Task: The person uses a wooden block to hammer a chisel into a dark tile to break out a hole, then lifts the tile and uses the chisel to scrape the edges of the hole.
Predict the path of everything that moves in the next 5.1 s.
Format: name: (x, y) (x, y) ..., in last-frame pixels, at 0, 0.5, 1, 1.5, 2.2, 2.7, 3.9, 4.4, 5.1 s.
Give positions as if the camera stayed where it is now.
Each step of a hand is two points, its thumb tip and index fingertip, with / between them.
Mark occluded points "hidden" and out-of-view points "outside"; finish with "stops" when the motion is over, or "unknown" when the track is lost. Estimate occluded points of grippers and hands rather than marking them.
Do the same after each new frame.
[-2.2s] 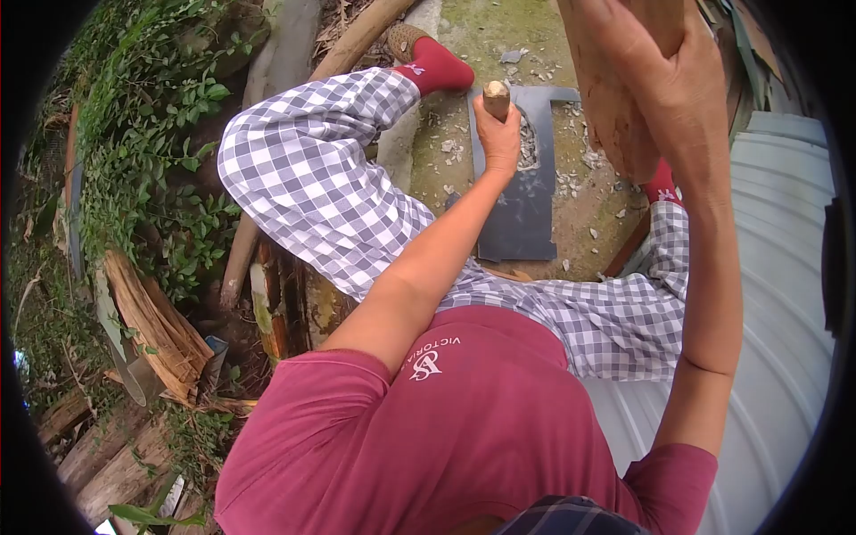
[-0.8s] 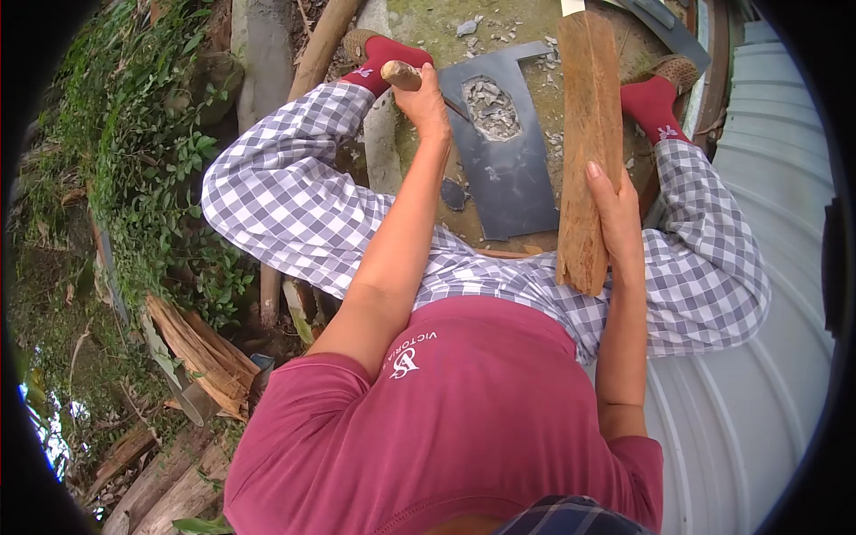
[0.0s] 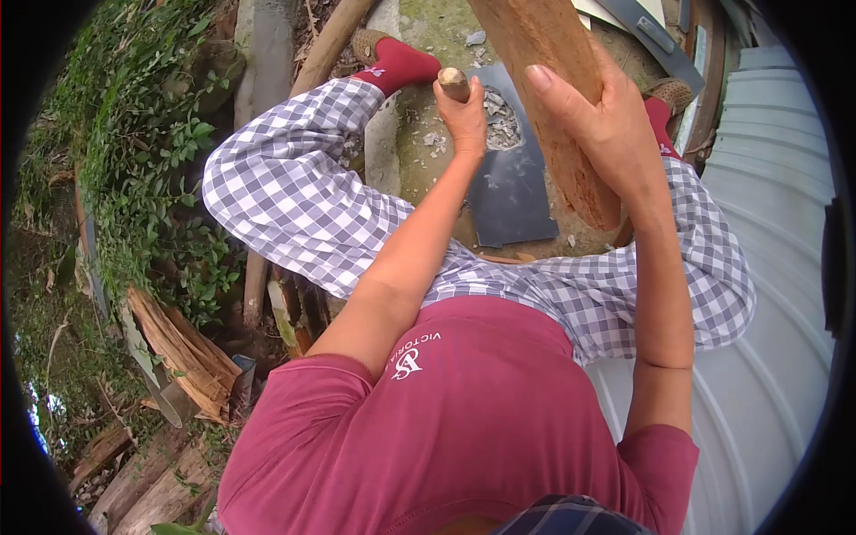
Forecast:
wooden block: (551, 74) (508, 32) (590, 102) (597, 136) (591, 145) (587, 144) (588, 114) (569, 61) (528, 101)
wooden-handled chisel: (457, 91) (460, 89) (427, 88) (443, 106) (442, 96) (435, 87) (469, 69) (481, 70) (488, 81)
left hand: (475, 77)/(455, 75) (480, 80)/(455, 73) (438, 70)/(428, 73) (425, 80)/(417, 86) (429, 71)/(420, 75) (442, 66)/(424, 68) (493, 63)/(464, 58) (498, 71)/(477, 65) (512, 70)/(491, 62)
right hand: (536, 75)/(548, 29) (434, 46)/outside (586, 116)/(596, 89) (601, 156)/(601, 138) (593, 162)/(600, 141) (591, 163)/(599, 138) (584, 130)/(601, 96) (545, 60)/(558, 12) (540, 126)/(550, 78)

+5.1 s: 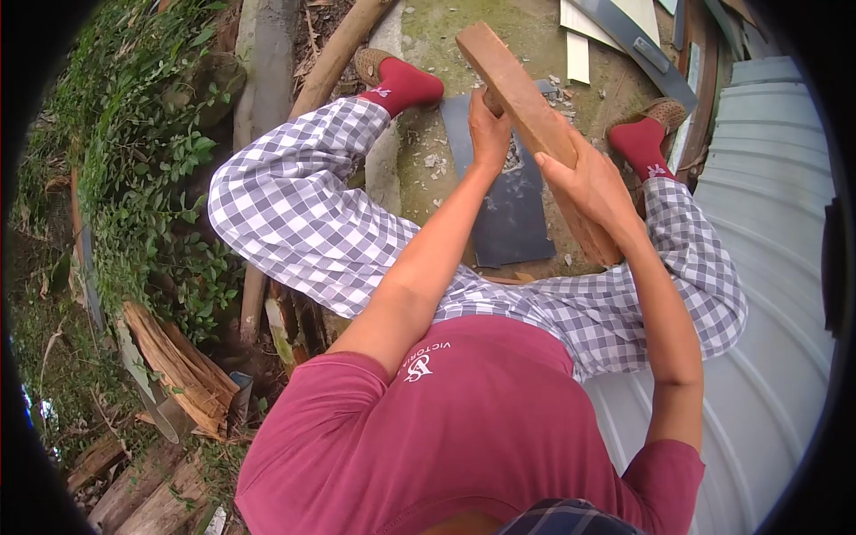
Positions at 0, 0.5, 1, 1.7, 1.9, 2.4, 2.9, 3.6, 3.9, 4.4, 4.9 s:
wooden block: (535, 127) (504, 141) (539, 142) (603, 156) (602, 157) (600, 158) (607, 141) (542, 132) (633, 162) (622, 169) (608, 167)
wooden-handled chisel: (492, 104) (507, 101) (491, 103) (433, 96) (437, 95) (454, 96) (475, 100) (472, 102) (434, 106) (446, 102) (444, 111)
left hand: (515, 94)/(496, 86) (520, 112)/(509, 105) (517, 100)/(498, 92) (443, 79)/(426, 76) (455, 81)/(436, 77) (475, 88)/(456, 85) (498, 98)/(475, 91) (500, 98)/(476, 79) (447, 89)/(431, 87) (459, 83)/(441, 81) (461, 94)/(442, 93)
right hand: (547, 152)/(555, 105) (518, 176)/(524, 124) (547, 173)/(561, 129) (611, 174)/(613, 149) unknown

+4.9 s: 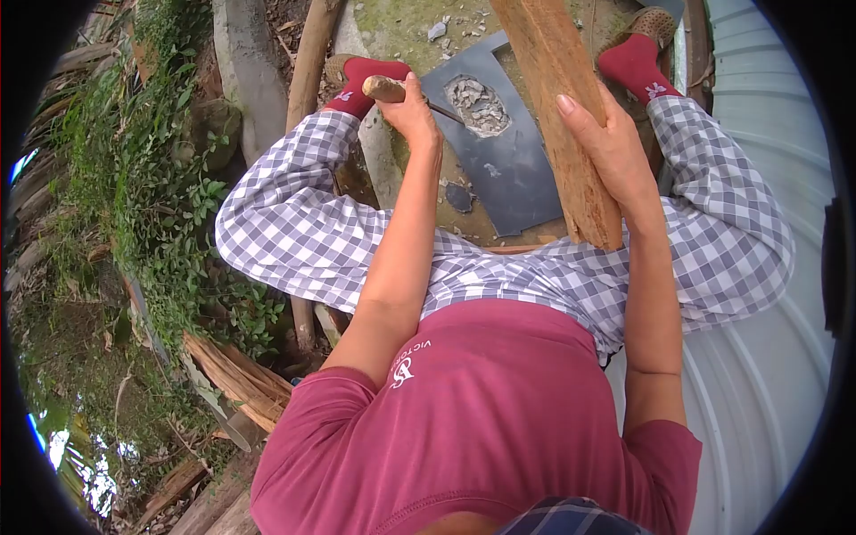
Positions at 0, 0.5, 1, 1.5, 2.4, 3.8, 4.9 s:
wooden block: (559, 100) (514, 95) (452, 79) (537, 76) (478, 68) (540, 74) (629, 74)
wooden-handled chisel: (401, 96) (423, 89) (426, 88) (394, 103) (431, 82) (399, 106) (400, 92)
left hand: (411, 74)/(395, 80) (443, 74)/(414, 74) (449, 73)/(421, 70) (390, 80)/(377, 85) (455, 71)/(429, 67) (403, 84)/(386, 91) (416, 79)/(398, 84)
right hand: (561, 99)/(565, 76) (506, 125)/(525, 62) (469, 115)/(481, 56) (529, 74)/(544, 40) (481, 103)/(497, 29) (532, 66)/(542, 47) (660, 100)/(607, 76)

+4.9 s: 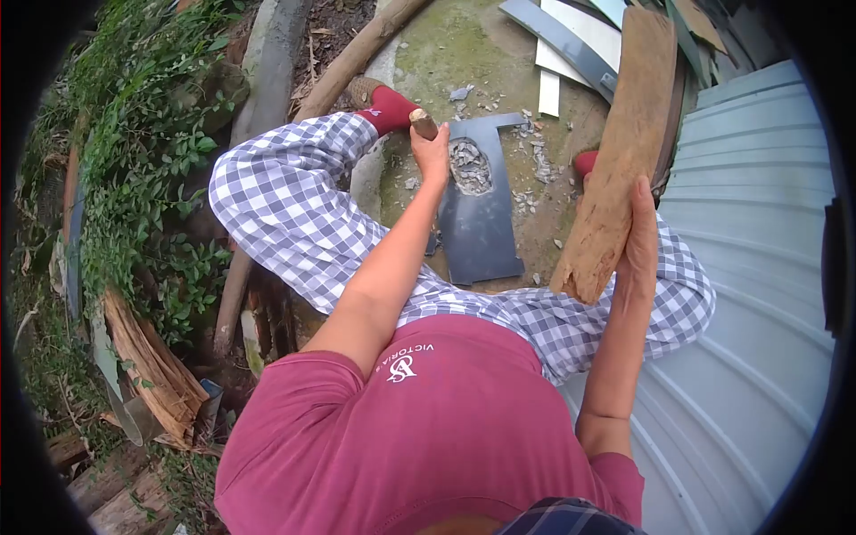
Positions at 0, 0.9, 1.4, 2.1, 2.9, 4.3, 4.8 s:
wooden block: (625, 160) (635, 316) (577, 254) (558, 236) (548, 242) (545, 240) (559, 250)
wooden-handled chisel: (427, 128) (416, 124) (463, 140) (482, 166) (489, 169) (485, 129) (415, 88)
dark tile with a hole: (477, 203) (477, 203) (477, 203) (477, 203) (469, 201) (505, 149) (504, 147)
left hand: (446, 123)/(427, 122) (435, 120)/(416, 117) (483, 134)/(467, 135) (494, 174)/(480, 173) (503, 179)/(491, 183) (500, 136)/(488, 137) (420, 54)/(412, 61)
right hand: (641, 176)/(608, 160) (698, 328)/(614, 279) (609, 229)/(570, 222) (587, 217)/(549, 219) (574, 222)/(533, 228) (572, 222)/(531, 235) (589, 225)/(545, 236)

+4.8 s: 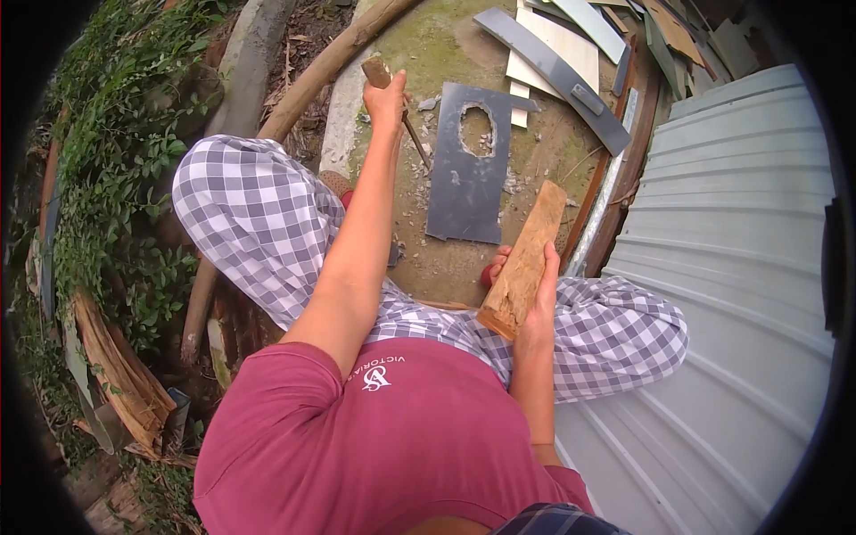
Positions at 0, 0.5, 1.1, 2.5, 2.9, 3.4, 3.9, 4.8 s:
wooden block: (524, 262) (545, 281) (517, 243) (527, 235) (599, 108) (629, 78) (622, 92) (562, 123)
wooden-handled chisel: (393, 104) (379, 77) (404, 77) (518, 81) (507, 78) (513, 86) (517, 88) (435, 88)
left hand: (402, 71)/(392, 78) (382, 35)/(372, 41) (424, 60)/(407, 63) (520, 97)/(524, 75) (509, 93)/(512, 77) (511, 101)/(520, 85) (511, 102)/(522, 85) (432, 83)/(424, 77)
right hand: (553, 240)/(511, 249) (579, 265)/(535, 264) (543, 229)/(506, 232) (545, 232)/(521, 231) (572, 132)/(583, 127) (591, 109)/(606, 103) (586, 117)/(605, 110) (561, 127)/(561, 126)

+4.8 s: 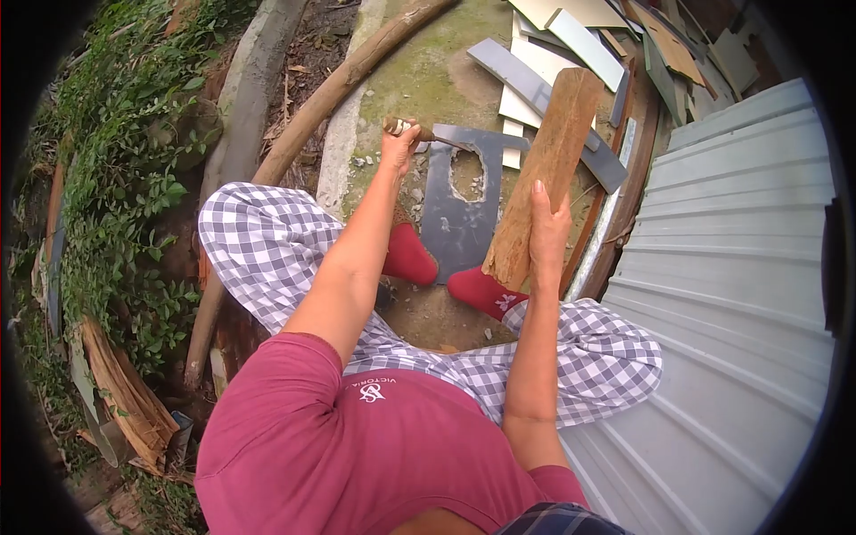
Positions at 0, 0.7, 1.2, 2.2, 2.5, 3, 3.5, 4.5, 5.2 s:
wooden block: (543, 177) (544, 186) (547, 186) (540, 183) (542, 185) (541, 183) (542, 184) (536, 186) (560, 169)
wooden-handled chisel: (421, 132) (456, 127) (448, 114) (467, 112) (464, 118) (489, 119) (519, 155) (518, 151) (509, 129)
left hand: (419, 127)/(411, 120) (473, 132)/(451, 117) (469, 107)/(439, 97) (487, 117)/(460, 100) (488, 123)/(461, 107) (504, 134)/(491, 109) (524, 163)/(525, 152) (521, 156)/(522, 144) (512, 139)/(506, 121)

